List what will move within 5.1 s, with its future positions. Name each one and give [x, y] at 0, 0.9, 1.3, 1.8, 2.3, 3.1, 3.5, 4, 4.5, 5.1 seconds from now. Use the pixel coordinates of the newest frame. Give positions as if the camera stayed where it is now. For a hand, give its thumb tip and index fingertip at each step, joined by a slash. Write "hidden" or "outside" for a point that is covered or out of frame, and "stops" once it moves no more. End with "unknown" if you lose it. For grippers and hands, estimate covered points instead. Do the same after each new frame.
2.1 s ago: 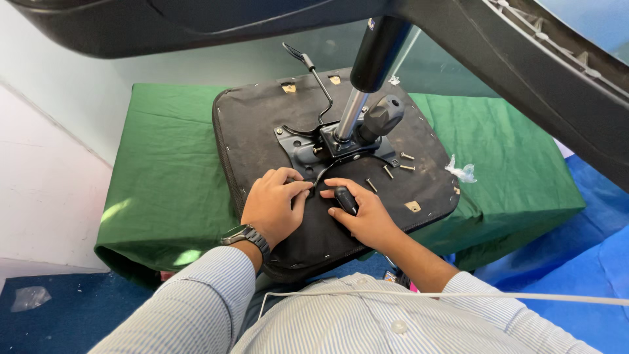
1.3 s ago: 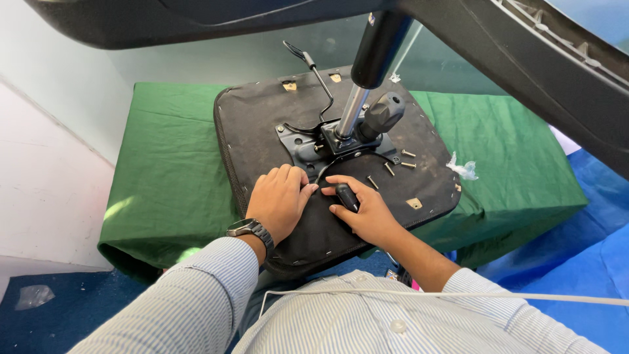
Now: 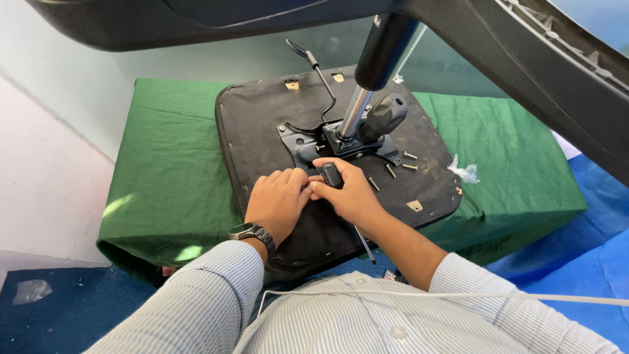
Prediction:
black-handled screwdriver: [337, 184] [335, 177] [345, 166] [357, 159] [343, 159] [345, 161] [340, 164] [331, 166] [335, 164] [337, 166]
right hand: [314, 184]/[313, 165] [311, 183]/[316, 166] [323, 164]/[328, 157] [359, 130]/[360, 121] [363, 131]/[360, 124] [360, 141]/[358, 133] [341, 155]/[346, 134] [325, 166]/[329, 130] [339, 160]/[345, 120] [345, 166]/[345, 130]

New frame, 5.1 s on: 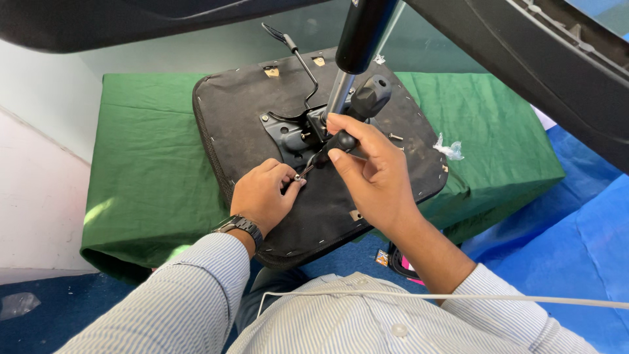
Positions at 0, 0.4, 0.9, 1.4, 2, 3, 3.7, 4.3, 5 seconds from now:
right hand: [332, 155]/[330, 117] [331, 156]/[325, 121] [332, 151]/[330, 117] [328, 151]/[321, 123] [329, 156]/[322, 122] [333, 153]/[322, 129] [323, 166]/[336, 138] [334, 165]/[326, 138] [330, 160]/[326, 133]

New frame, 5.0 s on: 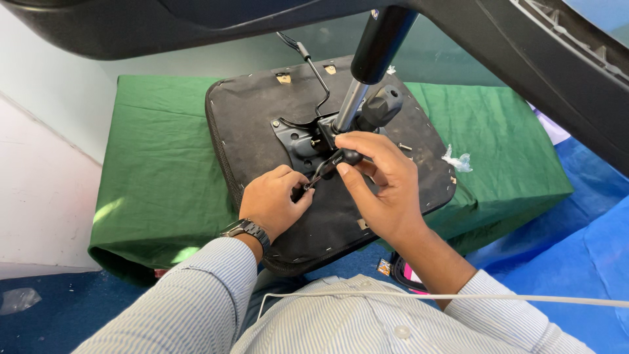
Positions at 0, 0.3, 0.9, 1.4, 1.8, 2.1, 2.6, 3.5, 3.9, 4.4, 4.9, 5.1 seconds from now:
black-handled screwdriver: [328, 167] [327, 166] [328, 163] [371, 151] [350, 194] [336, 199] [355, 198] [350, 201] [342, 200] [357, 205] stops
black office chair with wheeled base: [332, 137] [332, 137] [332, 137] [332, 137] [332, 137] [332, 137] [332, 137] [332, 137] [332, 137] [332, 137] [345, 131] [348, 133]
silver screw: [306, 187] [305, 187] [305, 186] [306, 178] [305, 175] [309, 177] [333, 180] [356, 174] stops
left hand: [310, 192]/[304, 185] [311, 192]/[303, 185] [310, 193]/[303, 185] [309, 185]/[303, 181] [306, 178]/[298, 172] [306, 179]/[303, 174] [318, 187]/[299, 181] [289, 181]/[281, 151] [289, 187]/[290, 165] [291, 193]/[268, 160] [271, 162]/[236, 171] [272, 156]/[252, 170]
right hand: [341, 167]/[339, 140] [335, 170]/[339, 141] [342, 164]/[343, 127] [380, 142]/[390, 103] [330, 192]/[322, 174] [310, 196]/[310, 187] [329, 189]/[330, 190] [343, 183]/[359, 157] [340, 176]/[354, 152] [362, 190]/[367, 176] [375, 202]/[353, 210] [360, 209]/[362, 209]

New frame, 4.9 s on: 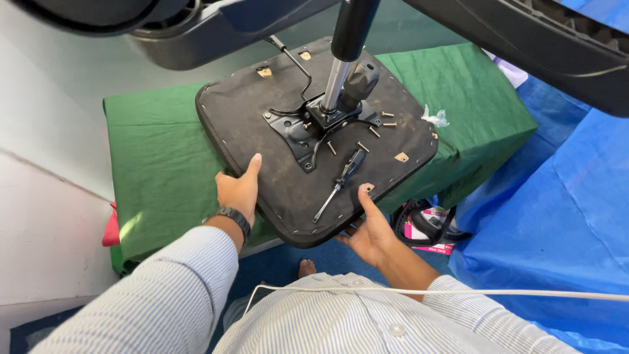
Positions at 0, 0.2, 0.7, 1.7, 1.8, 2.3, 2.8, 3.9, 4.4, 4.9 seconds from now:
black-handled screwdriver: [340, 183] [340, 183] [340, 183] [340, 183] [340, 183] [340, 183] [340, 183] [340, 183] [340, 183] [388, 180]
black office chair with wheeled base: [324, 118] [328, 120] [325, 121] [328, 130] [327, 130] [331, 128] [338, 136] [350, 126] stops
left hand: [258, 159]/[227, 171] [259, 153]/[242, 169] [249, 168]/[237, 182] [268, 188]/[262, 205] [269, 188]/[264, 201] [270, 187]/[227, 182] [281, 195]/[273, 154] [292, 194]/[282, 156] [294, 193]/[280, 154] [290, 186]/[289, 155]
right hand: [364, 186]/[345, 197] [350, 194]/[354, 195] [358, 194]/[361, 195] [376, 191]/[385, 188] [377, 187]/[385, 188] [356, 143]/[344, 134] [379, 79]/[324, 77] [494, 35]/[436, 39] [509, 43]/[450, 36] [392, 156]/[390, 146]

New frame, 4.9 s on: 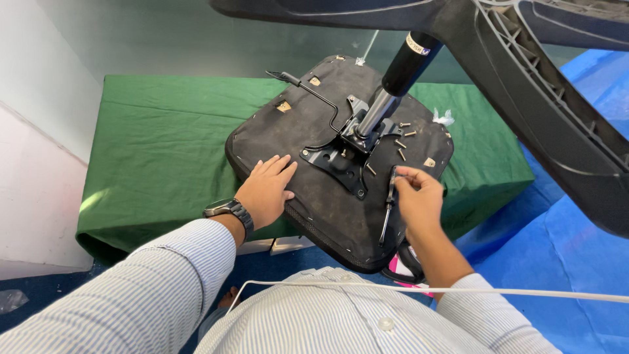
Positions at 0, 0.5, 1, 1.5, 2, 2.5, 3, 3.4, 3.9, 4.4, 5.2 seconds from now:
black-handled screwdriver: [390, 200] [384, 200] [370, 191] [340, 198] [340, 199] [340, 204] [335, 201] [329, 159] [328, 121] [319, 124] [306, 126]
silver screw: [305, 153] [305, 153] [305, 153] [305, 153] [305, 153] [305, 153] [305, 153] [305, 153] [305, 153] [305, 153] [287, 147]
left hand: [293, 194]/[295, 163] [305, 203]/[292, 160] [306, 203]/[290, 160] [306, 205]/[288, 161] [309, 206]/[301, 163] [305, 200]/[300, 164] [295, 196]/[290, 162] [293, 191]/[293, 160] [289, 189]/[292, 160] stops
right hand: [396, 176]/[395, 166] [380, 194]/[400, 180] [367, 182]/[392, 156] [339, 196]/[354, 162] [338, 196]/[351, 159] [336, 201]/[350, 163] [334, 199]/[350, 164] [330, 163]/[344, 117] [337, 128]/[372, 98] [323, 134]/[352, 104] [308, 125]/[318, 101]

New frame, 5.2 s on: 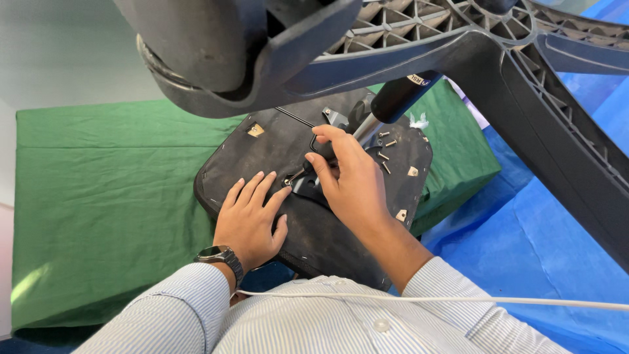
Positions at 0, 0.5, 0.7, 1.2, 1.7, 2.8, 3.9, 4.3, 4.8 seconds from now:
left hand: [283, 217]/[285, 187] [293, 202]/[280, 175] stops
right hand: [309, 158]/[318, 131] [309, 161]/[311, 128] [312, 166]/[319, 121] [307, 166]/[315, 117] [313, 160]/[318, 120] [318, 161]/[318, 132] [321, 160]/[314, 133] [321, 161]/[316, 137] [316, 163]/[311, 141]

